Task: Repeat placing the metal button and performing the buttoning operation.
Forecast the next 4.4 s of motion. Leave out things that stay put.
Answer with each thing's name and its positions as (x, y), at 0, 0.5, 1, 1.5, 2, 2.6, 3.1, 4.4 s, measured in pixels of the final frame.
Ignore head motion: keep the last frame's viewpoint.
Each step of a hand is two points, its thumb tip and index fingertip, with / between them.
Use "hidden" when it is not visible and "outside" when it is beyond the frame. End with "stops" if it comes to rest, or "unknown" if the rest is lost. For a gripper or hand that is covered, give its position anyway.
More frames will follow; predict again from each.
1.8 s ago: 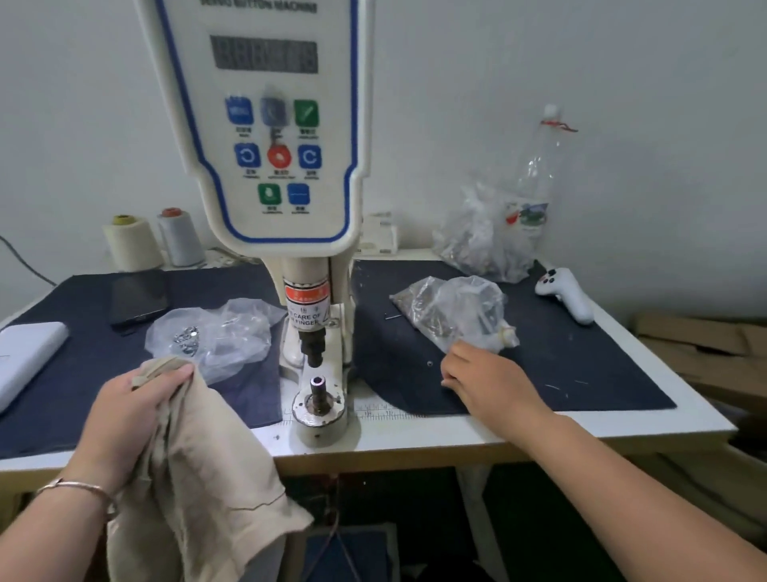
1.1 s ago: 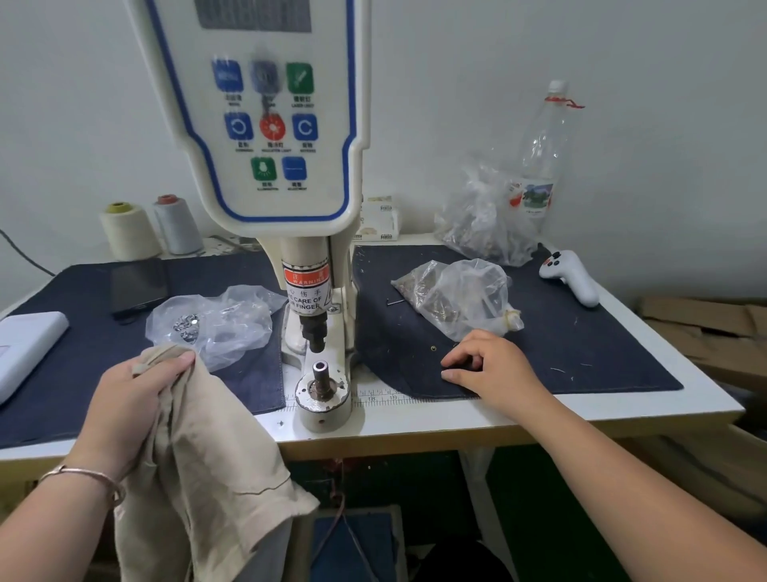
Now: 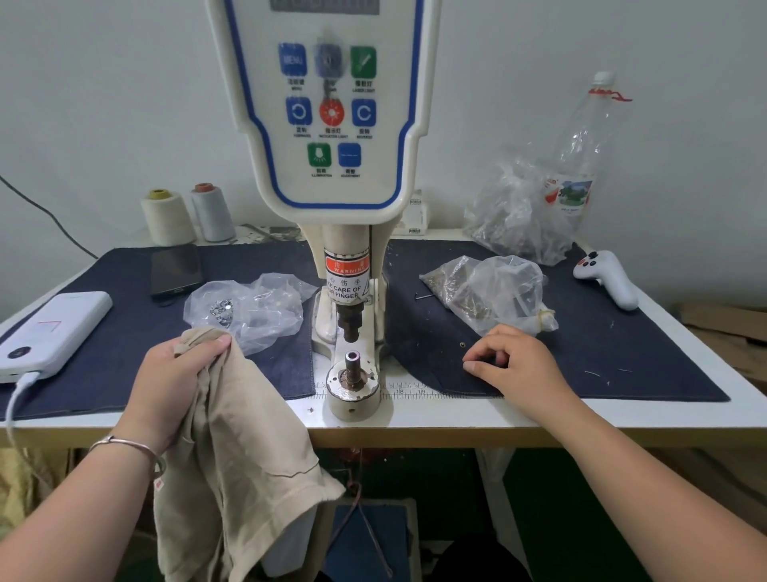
beige shorts: (240, 462) (242, 468) (243, 465) (244, 465) (245, 466) outside outside (363, 452)
small metal eyelet ring: (464, 362) (350, 346) (347, 349) (345, 350) (349, 358) (349, 358) hidden hidden
left hand: (226, 335)/(229, 346) (227, 335)/(228, 348) (224, 334)/(225, 354) (223, 334)/(222, 354) (228, 333)/(224, 357) (271, 469)/(285, 467) (376, 392)/(381, 480) (321, 323)/(291, 355)
right hand: (463, 363)/(464, 364) (351, 347)/(351, 349) (346, 348)/(348, 350) (348, 350)/(347, 350) (396, 350)/(386, 352) outside/(310, 390) (451, 508)/(395, 458) (382, 322)/(420, 348)

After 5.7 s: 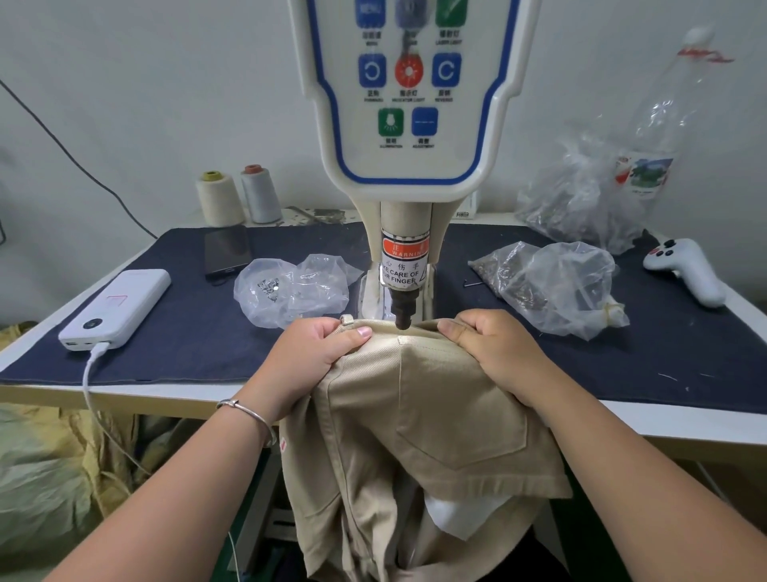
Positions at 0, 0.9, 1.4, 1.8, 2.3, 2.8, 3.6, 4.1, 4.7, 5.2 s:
beige shorts: (413, 444) (411, 451) (410, 447) (409, 449) (404, 451) (409, 494) outside (395, 511) (293, 426) (292, 421)
small metal eyelet ring: hidden hidden hidden (404, 344) (389, 346) (382, 408) hidden hidden hidden hidden
left hand: (369, 326)/(347, 355) (368, 340)/(347, 359) (367, 341)/(352, 361) (367, 340)/(358, 358) (357, 317)/(342, 355) (346, 358)/(328, 403) (401, 543)/(421, 541) (342, 490)/(388, 431) (289, 340)/(293, 322) (278, 341)/(277, 326)
right hand: (437, 318)/(467, 346) (440, 329)/(455, 351) (441, 328)/(454, 351) (441, 327)/(452, 351) (431, 316)/(463, 350) (438, 383)/(428, 405) (455, 542)/(438, 503) (447, 386)/(456, 375) (541, 294)/(534, 294) (538, 301)/(539, 301)

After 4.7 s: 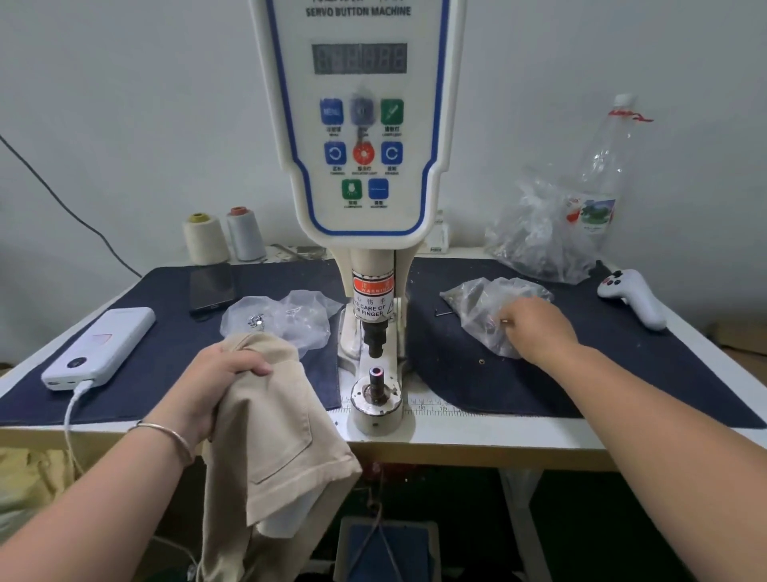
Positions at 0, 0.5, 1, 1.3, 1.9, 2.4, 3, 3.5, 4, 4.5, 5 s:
small metal button piece: hidden hidden hidden hidden hidden (452, 357) (395, 360) (375, 358) (381, 356) stops
left hand: (270, 372)/(274, 355) (260, 373)/(259, 359) (258, 372)/(258, 359) (257, 373)/(258, 358) (256, 374)/(256, 362) (255, 363)/(263, 357) stops
right hand: (504, 322)/(499, 322) (502, 329)/(503, 329) (500, 326)/(503, 330) (512, 322)/(506, 328) (528, 315)/(513, 318) (460, 363)/(453, 359) (397, 366)/(393, 358) (377, 363)/(378, 351) (383, 362)/(387, 351) stops

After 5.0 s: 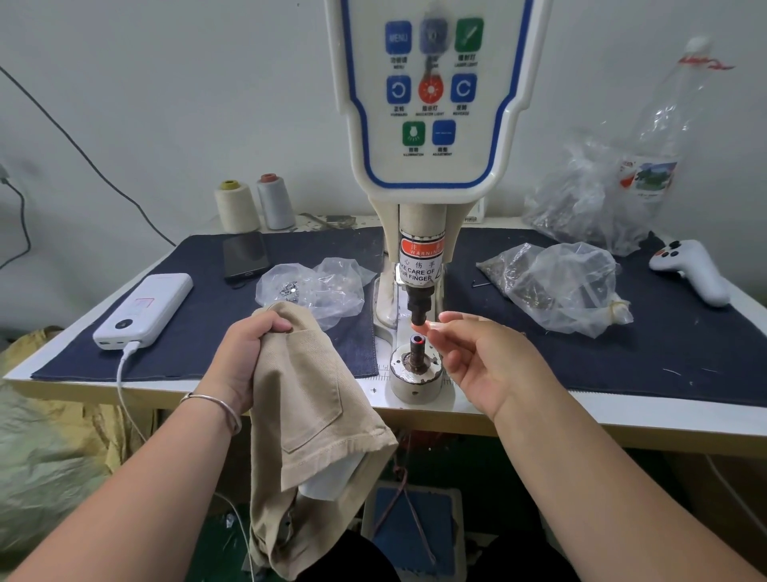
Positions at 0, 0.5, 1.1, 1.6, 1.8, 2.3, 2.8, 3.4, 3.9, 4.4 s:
beige shorts: (312, 432) (312, 431) (313, 429) (312, 431) (311, 430) (312, 430) (311, 433) (342, 449) (349, 448) (333, 449)
left hand: (290, 326)/(297, 324) (290, 326)/(297, 323) (290, 326)/(294, 321) (289, 326)/(295, 323) (289, 326)/(294, 322) (288, 326)/(294, 321) (288, 327)/(292, 322) (405, 350)/(369, 342) (404, 349)/(396, 344) (359, 341)/(359, 341)
right hand: (430, 333)/(433, 322) (432, 325)/(431, 314) (421, 322)/(422, 314) (432, 318)/(432, 318) (437, 328)/(435, 336) (456, 317)/(458, 316) (504, 337)/(499, 341) (506, 360)/(500, 362) stops

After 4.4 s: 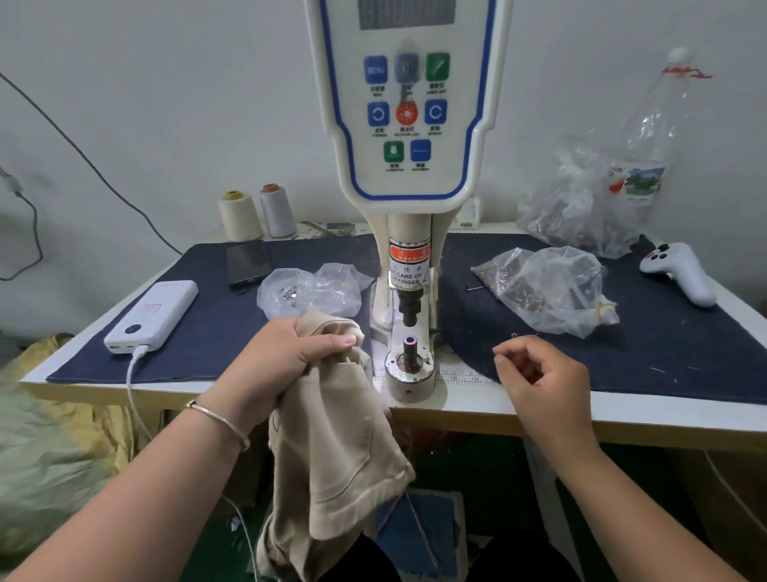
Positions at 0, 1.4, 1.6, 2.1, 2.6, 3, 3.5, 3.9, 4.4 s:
beige shorts: (330, 444) (326, 487) (312, 455) (320, 438) stops
small metal button piece: hidden (444, 353) (439, 343) (419, 328) (416, 327) (412, 325) (411, 324) (415, 324) hidden
left hand: (354, 342)/(354, 342) (338, 369)/(347, 359) (318, 321)/(316, 327) (323, 333)/(318, 336) stops
right hand: (497, 358)/(490, 357) (446, 362)/(444, 353) (443, 347)/(439, 341) (417, 331)/(417, 334) (412, 333)/(414, 337) (408, 332)/(407, 337) (409, 328)/(408, 331) (417, 333)/(414, 333) (415, 342)/(404, 332)

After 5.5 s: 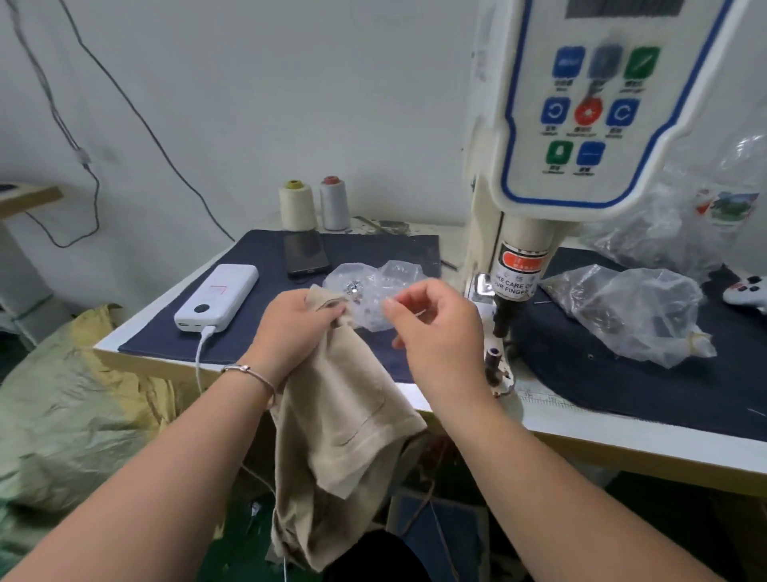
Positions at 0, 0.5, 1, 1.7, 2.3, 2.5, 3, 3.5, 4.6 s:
beige shorts: (339, 422) (327, 416) (326, 417) (328, 415) (329, 416) (330, 416) (324, 425) (454, 578) outside
shiny silver button: hidden hidden hidden hidden hidden hidden (329, 312) (538, 446) (653, 468)
left hand: (341, 301)/(334, 324) (334, 317)/(325, 333) (332, 316)/(322, 334) (333, 316)/(323, 333) (333, 316)/(325, 333) (332, 317)/(326, 332) (329, 310)/(298, 317) (548, 484)/(534, 416) (674, 498)/(667, 456)
right hand: (388, 299)/(392, 309) (368, 319)/(364, 286) (365, 295)/(362, 284) (365, 300)/(364, 287) (365, 290)/(364, 287) (365, 293)/(364, 286) (327, 314)/(325, 320) (546, 455)/(512, 441) (667, 492)/(661, 459)

